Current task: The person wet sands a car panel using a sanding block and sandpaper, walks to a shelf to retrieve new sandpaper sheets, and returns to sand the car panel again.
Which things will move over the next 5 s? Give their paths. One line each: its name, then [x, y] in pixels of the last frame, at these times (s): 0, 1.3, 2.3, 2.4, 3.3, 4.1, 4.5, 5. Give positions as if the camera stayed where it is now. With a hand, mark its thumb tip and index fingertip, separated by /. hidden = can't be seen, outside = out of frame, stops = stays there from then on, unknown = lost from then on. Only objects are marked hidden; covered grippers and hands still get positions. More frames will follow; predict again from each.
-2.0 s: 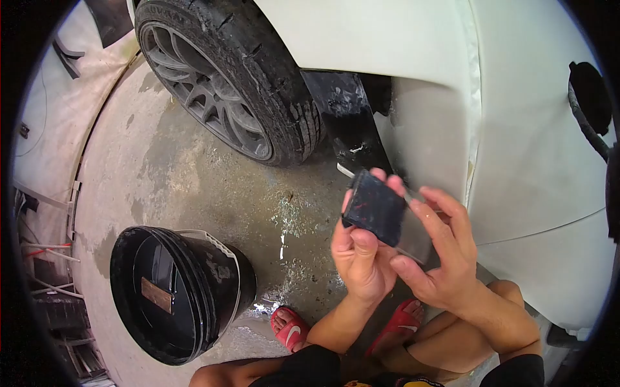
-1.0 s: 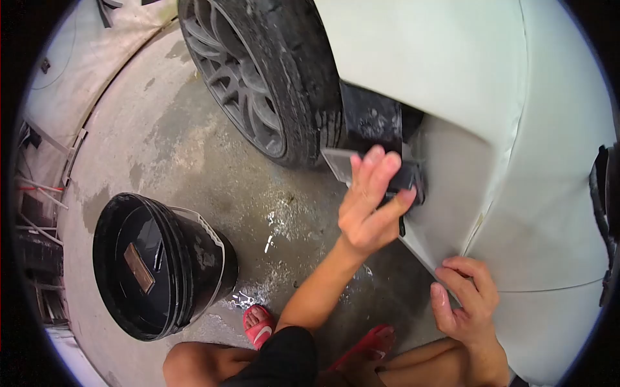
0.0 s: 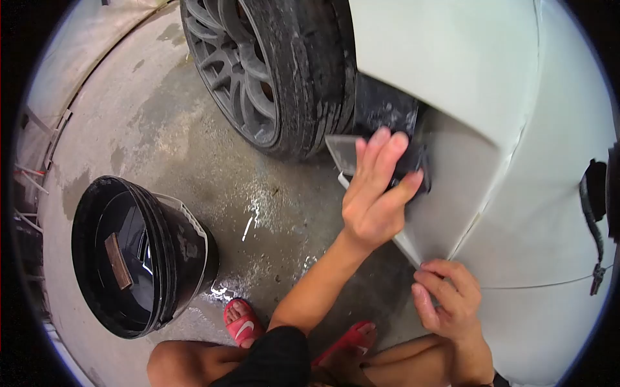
black sandpaper sheet: [411, 166] [411, 166] [289, 188] [289, 190] [419, 280] [415, 291] [413, 292] [388, 291]
clear acrylic sanding block: [347, 155] [344, 163] [297, 179] [295, 182] hidden [412, 286] [409, 286] hidden
left hand: [403, 177]/[413, 171] [404, 191]/[414, 174] [312, 205]/[288, 185] [311, 206]/[289, 186] [340, 151]/[296, 124] [338, 105]/[315, 77] [347, 154]/[330, 131] [309, 195]/[308, 185]
right hand: [416, 284]/[420, 277] [410, 282]/[411, 277] [398, 143]/[416, 157] [397, 151]/[414, 165] [415, 287]/[412, 269] [434, 314]/[428, 294] [434, 313]/[425, 293] [409, 304]/[402, 289]

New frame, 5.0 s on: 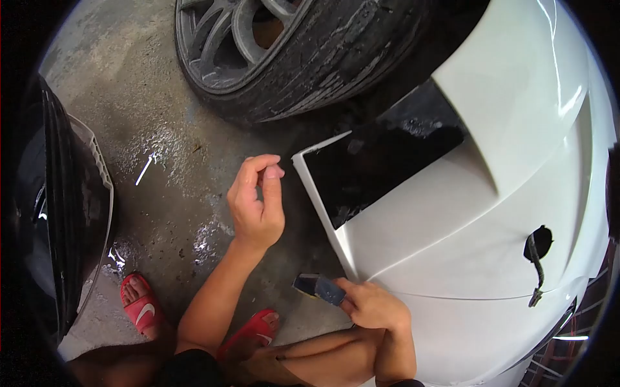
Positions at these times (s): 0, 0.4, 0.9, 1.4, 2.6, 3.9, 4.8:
black sandpaper sheet: [321, 287] [317, 284] [318, 283] [325, 288] [355, 272] [349, 234] [343, 221]
clear acrylic sanding block: hidden hidden hidden hidden [389, 304] [438, 274] [449, 288]
left hand: [272, 170]/[275, 158] [283, 167]/[284, 159] [284, 171]/[281, 166] [335, 224]/[284, 151] [328, 303]/[343, 287] [370, 239]/[337, 210] [358, 248]/[335, 216]
right hand: [345, 303]/[335, 287] [341, 299]/[330, 281] [343, 298]/[332, 279] [348, 302]/[337, 284] [388, 327]/[376, 288] [429, 296]/[428, 267] [441, 305]/[449, 277]

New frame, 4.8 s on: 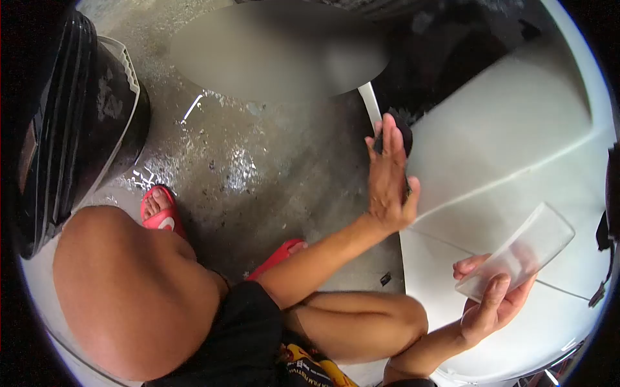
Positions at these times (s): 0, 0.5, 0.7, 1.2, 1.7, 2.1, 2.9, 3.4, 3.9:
black sandpaper sheet: [399, 137] [407, 156] [395, 164] [409, 155] [392, 159] [389, 156] [393, 174] [401, 139] [399, 182]
clear acrylic sanding block: [516, 253] [511, 253] [507, 257] [506, 258] [508, 248] [505, 239] [503, 239] [509, 245] [506, 235]
left hand: [412, 177]/[391, 128] [404, 181]/[400, 139] [394, 189]/[395, 146] [411, 195]/[404, 140] [404, 199]/[382, 147] [408, 194]/[384, 143] [415, 195]/[389, 142] [410, 189]/[393, 129] [396, 204]/[395, 156]
right hand: [506, 274]/[516, 240] [504, 275]/[513, 238] [503, 278]/[513, 243] [496, 278]/[513, 244] [500, 269]/[516, 235] [498, 258]/[505, 228] [493, 258]/[502, 225] [498, 265]/[505, 234] [495, 254]/[502, 225]

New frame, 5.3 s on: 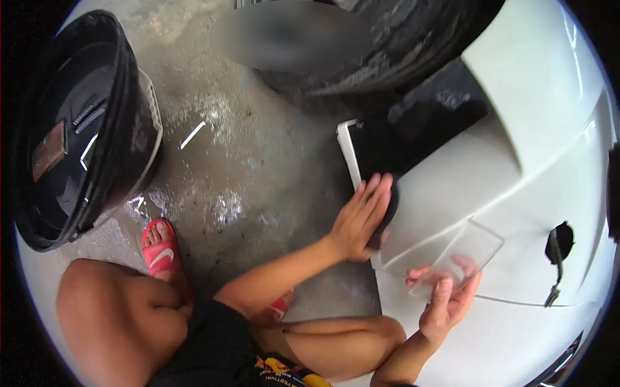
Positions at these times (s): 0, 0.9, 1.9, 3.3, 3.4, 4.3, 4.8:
black sandpaper sheet: [387, 209] [412, 146] [373, 165] [379, 208] [375, 216] [382, 209] [370, 197]
clear acrylic sanding block: [457, 261] [449, 250] [451, 268] [458, 278] [458, 276] stops
left hand: [388, 233]/[386, 186] [403, 182]/[407, 116] [375, 182]/[356, 136] [381, 232]/[374, 192] [377, 237]/[371, 198] [379, 233]/[382, 187] [391, 217]/[360, 175]
right hand: [447, 276]/[454, 255] [438, 261]/[444, 247] [443, 276]/[452, 256] [451, 290]/[461, 269] [451, 288]/[462, 267] [445, 293]/[454, 273] [448, 287]/[457, 266]

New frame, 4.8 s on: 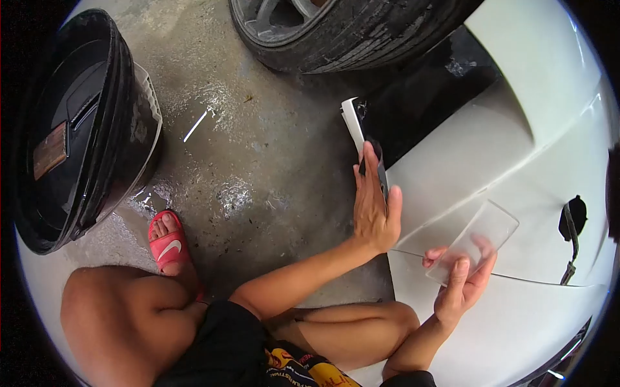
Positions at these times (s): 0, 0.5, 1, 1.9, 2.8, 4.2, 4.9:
black sandpaper sheet: [378, 170] [393, 191] [460, 186] [446, 245] [430, 221] [409, 211] [408, 209]
clear acrylic sanding block: [473, 244] [473, 248] [485, 257] [506, 278] [479, 274] [426, 260] [421, 257]
left hand: [401, 190]/[366, 149] [398, 213]/[384, 169] [454, 218]/[464, 134] [441, 237]/[449, 194] [446, 154]/[391, 51] [464, 135]/[417, 47] [453, 126]/[418, 48]
right hand: [463, 260]/[471, 238] [464, 261]/[471, 240] [473, 271]/[482, 247] [466, 256]/[490, 246] [447, 242]/[468, 237] [420, 229]/[440, 219] [420, 226]/[438, 214]

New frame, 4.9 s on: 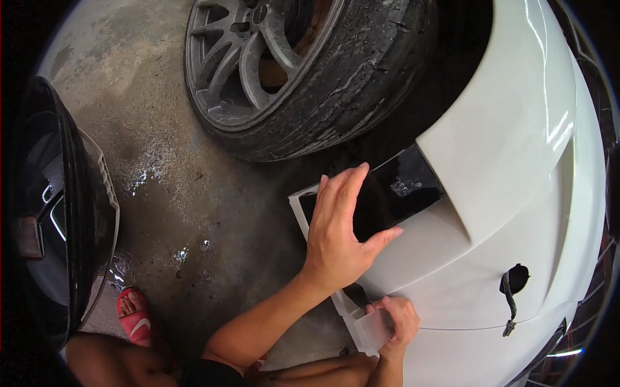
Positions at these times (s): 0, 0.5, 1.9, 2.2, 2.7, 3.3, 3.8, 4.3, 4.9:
black sandpaper sheet: [356, 295] [357, 296] [356, 297] [355, 297] [356, 294] [367, 316] [345, 309] [347, 304] [373, 279]
clear acrylic sanding block: [372, 332] [378, 329] [381, 327] [380, 327] [372, 326] [415, 319] [384, 316] [380, 315] [371, 302]
right hand: [369, 305]/[384, 299] [370, 304]/[384, 297] [370, 306]/[385, 295] [371, 304]/[386, 297] [372, 304]/[384, 296] [381, 319]/[400, 299] [369, 334]/[396, 299] [361, 329]/[401, 298] [348, 319]/[400, 284]

